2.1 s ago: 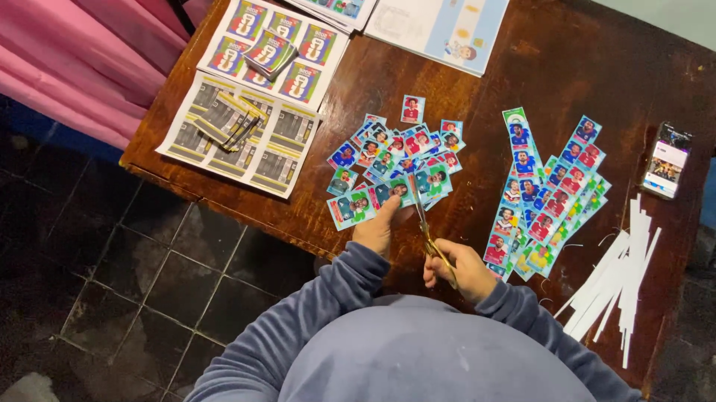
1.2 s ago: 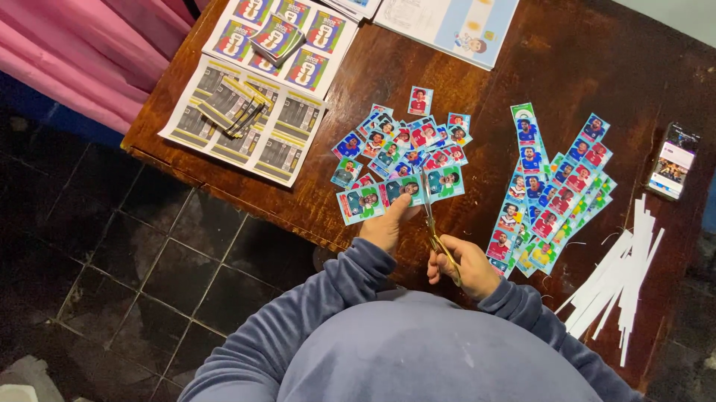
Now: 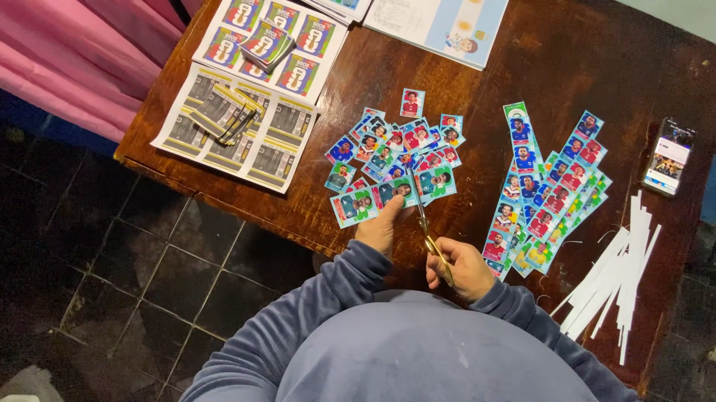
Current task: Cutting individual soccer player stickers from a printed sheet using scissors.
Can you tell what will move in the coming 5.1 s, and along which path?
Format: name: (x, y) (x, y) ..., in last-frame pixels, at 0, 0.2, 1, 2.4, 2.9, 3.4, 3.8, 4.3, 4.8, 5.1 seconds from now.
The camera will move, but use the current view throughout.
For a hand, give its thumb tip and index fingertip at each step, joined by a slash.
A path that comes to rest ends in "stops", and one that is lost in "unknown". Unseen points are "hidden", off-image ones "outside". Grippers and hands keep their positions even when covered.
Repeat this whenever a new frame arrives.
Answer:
gold-handled scissors: (425, 228) (427, 226) (453, 197) (415, 228) (415, 228) (413, 228) (410, 224) (390, 202) (382, 142) (429, 172)
sticker strip of green-shirted players: (389, 198) (383, 198) (368, 224) (399, 192) (399, 192) (397, 193) (395, 190) (376, 172) (367, 114) (380, 113)
left hand: (398, 199)/(395, 188) (399, 198)/(397, 188) (385, 226)/(387, 217) (388, 204)/(388, 197) (389, 205)/(389, 198) (387, 205)/(387, 197) (385, 202)/(385, 194) (352, 188)/(353, 191) (352, 226)/(355, 222) (350, 225)/(351, 222)
right hand: (430, 257)/(431, 264) (430, 256)/(430, 263) (435, 230)/(440, 229) (423, 264)/(422, 267) (424, 264)/(423, 267) (423, 262)/(425, 268) (418, 259)/(422, 264) (393, 232)/(404, 235) (385, 165)/(396, 170) (428, 191)/(438, 192)

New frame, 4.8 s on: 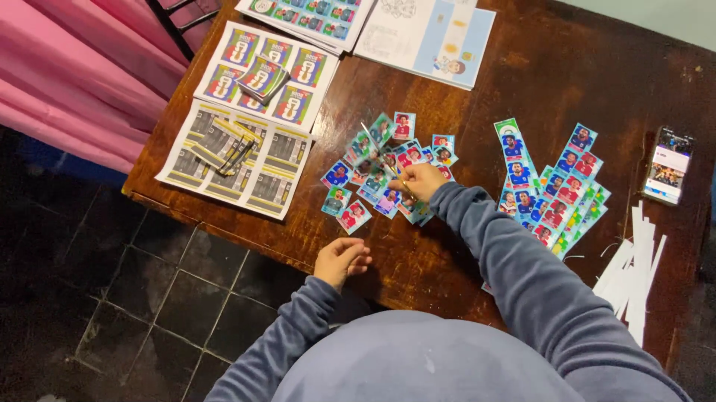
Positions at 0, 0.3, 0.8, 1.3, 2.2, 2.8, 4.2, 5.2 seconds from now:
gold-handled scissors: (386, 163) (433, 191) (626, 184) (592, 194) (577, 219) (644, 229) (557, 219) (471, 150)
sticker strip of mostly yellow-shirted players: (577, 220) (577, 220) (577, 220) (577, 220) (575, 230) (582, 229) (490, 198) (359, 212)
left hand: (359, 246)/(361, 242) (356, 246)/(358, 242) (375, 257)/(374, 250) (374, 266)/(374, 256) (379, 270)/(378, 260) (376, 270)/(376, 258) (430, 225)/(432, 214) (379, 220)/(386, 209)
right hand: (389, 185)/(401, 190) (433, 210)/(443, 210) (589, 207)/(626, 208) (553, 214)/(596, 223) (542, 246)/(586, 241) (605, 246)/(626, 250) (510, 246)/(529, 249) (432, 189)/(444, 185)

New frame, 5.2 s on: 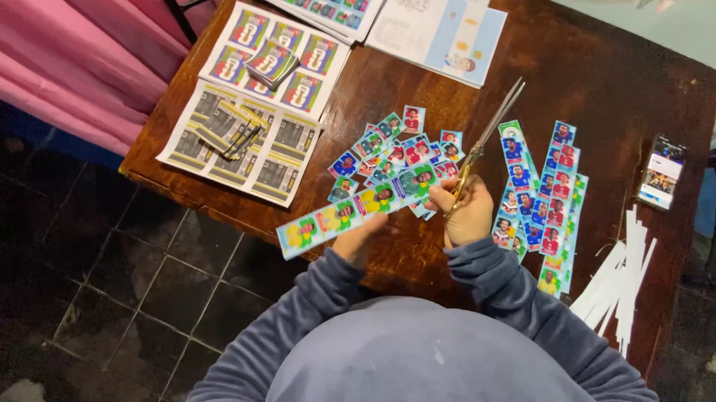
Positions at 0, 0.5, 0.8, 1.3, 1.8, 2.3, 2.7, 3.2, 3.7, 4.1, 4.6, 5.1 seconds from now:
gold-handled scissors: (475, 152) (437, 244) (420, 232) (414, 229) (414, 230) (412, 222) (407, 197) (443, 170) (413, 233) (403, 225) (402, 224) (398, 221)
sticker strip of mostly yellow-shirted players: (359, 208) (355, 196) (355, 201) (358, 202) (358, 202) (355, 199) (337, 183) (374, 214) (363, 191) stops
left hand: (379, 217)/(386, 207) (379, 193)/(378, 179) (381, 197)/(378, 183) (384, 201)/(382, 187) (383, 200)/(381, 186) (382, 196)/(380, 184) (374, 175)/(373, 168) (384, 218)/(388, 211) (366, 195)/(365, 183) stops
right hand: (435, 188)/(447, 185) (440, 283)/(443, 280) (423, 269)/(425, 271) (421, 262)/(424, 270) (419, 264)/(424, 271) (416, 259)/(422, 264) (407, 229)/(414, 233) (424, 209)/(431, 205) (419, 268)/(423, 272) (413, 258)/(418, 265) stops

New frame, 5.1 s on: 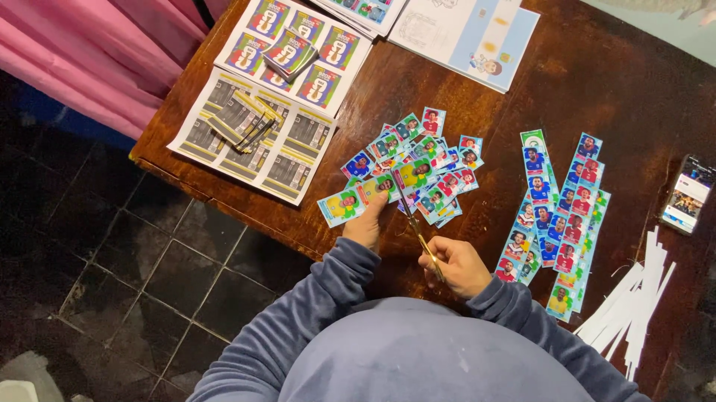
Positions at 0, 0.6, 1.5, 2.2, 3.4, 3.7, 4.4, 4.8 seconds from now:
gold-handled scissors: (412, 222) (416, 193) (410, 226) (410, 223) (592, 206) (589, 209) (442, 221) (456, 221)
sticker strip of mostly yellow-shirted players: (376, 191) (363, 175) (392, 184) (390, 183) (396, 132) stops
sticker strip of red-shirted players: (578, 216) (578, 216) (578, 216) (578, 216) (578, 216) (595, 199) (416, 204) (399, 209)
left hand: (382, 195)/(381, 183) (347, 185)/(351, 181) (376, 192)/(377, 185) (374, 190)/(379, 183) (396, 260)/(398, 254) (396, 263)/(398, 256) (406, 187)/(405, 178) (385, 213)/(387, 202)
right hand: (421, 258)/(426, 265) (421, 229)/(428, 235) (419, 256)/(423, 266) (418, 254)/(421, 260) (554, 223)/(599, 232) (555, 228)/(592, 235) (419, 252)/(431, 248) (456, 260)/(464, 260)

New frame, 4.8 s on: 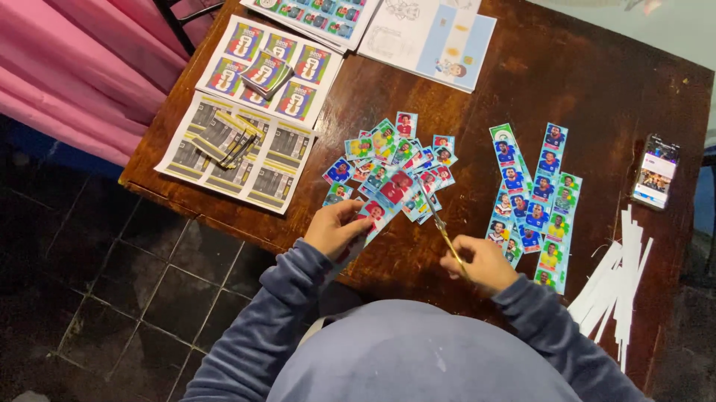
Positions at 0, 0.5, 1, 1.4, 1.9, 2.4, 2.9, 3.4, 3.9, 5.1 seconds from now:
gold-handled scissors: (440, 224) (443, 254) (417, 250) (416, 250) (415, 250) (415, 250) (418, 247) (424, 258) (411, 254) (407, 252)
sticker strip of red-shirted players: (375, 212) (376, 215) (374, 228) (375, 229) (374, 229) (373, 230) (356, 244) (354, 238) (370, 234) (371, 233)
left hand: (369, 221)/(371, 211) (369, 225)/(366, 208) (377, 231)/(382, 217) (377, 233)/(380, 215) (377, 234)/(380, 217) (376, 233)/(379, 216) (362, 246)/(368, 221) (353, 242)/(358, 221) (369, 238)/(372, 222) (369, 238)/(372, 225)
right hand: (443, 262)/(451, 263) (452, 290)/(460, 290) (430, 281)/(434, 287) (427, 282)/(438, 288) (425, 285)/(439, 288) (425, 288)/(441, 289) (427, 284)/(440, 287) (433, 292)/(447, 295) (423, 286)/(435, 290) (421, 288)/(436, 292)

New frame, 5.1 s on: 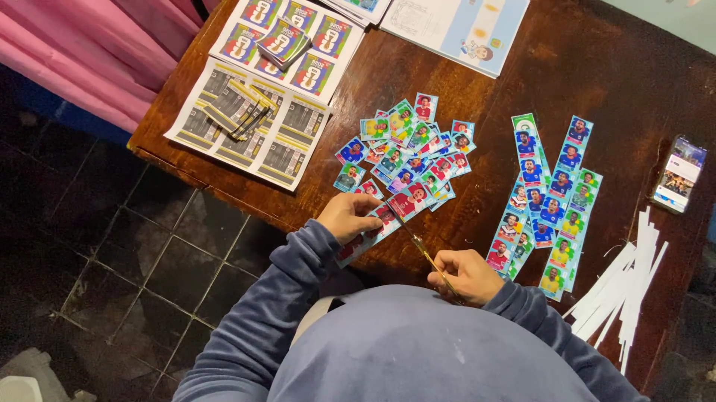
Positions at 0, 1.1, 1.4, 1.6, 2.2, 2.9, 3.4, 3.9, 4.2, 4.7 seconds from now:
gold-handled scissors: (416, 240) (422, 235) (410, 236) (407, 232) (408, 232) (406, 230) (414, 141) (518, 155) (552, 156) (546, 149)
sticker strip of red-shirted players: (381, 220) (348, 200) (372, 191) (380, 193) (382, 194) (382, 194) (391, 103) (387, 95) stops
left hand: (378, 223)/(381, 210) (339, 213)/(338, 213) (362, 202)/(361, 196) (370, 202)/(371, 192) (373, 205)/(374, 193) (373, 203)/(373, 191) (367, 222)/(368, 218) (356, 240)/(356, 235) (385, 257)/(384, 250) (384, 279)/(380, 270)
right hand: (428, 277)/(443, 281) (428, 268)/(437, 274) (421, 271)/(430, 275) (419, 267)/(425, 273) (420, 267)/(426, 274) (419, 270)/(429, 274) (415, 160)/(424, 170) (492, 184)/(524, 187) (523, 188)/(553, 187) (524, 178)/(565, 168)

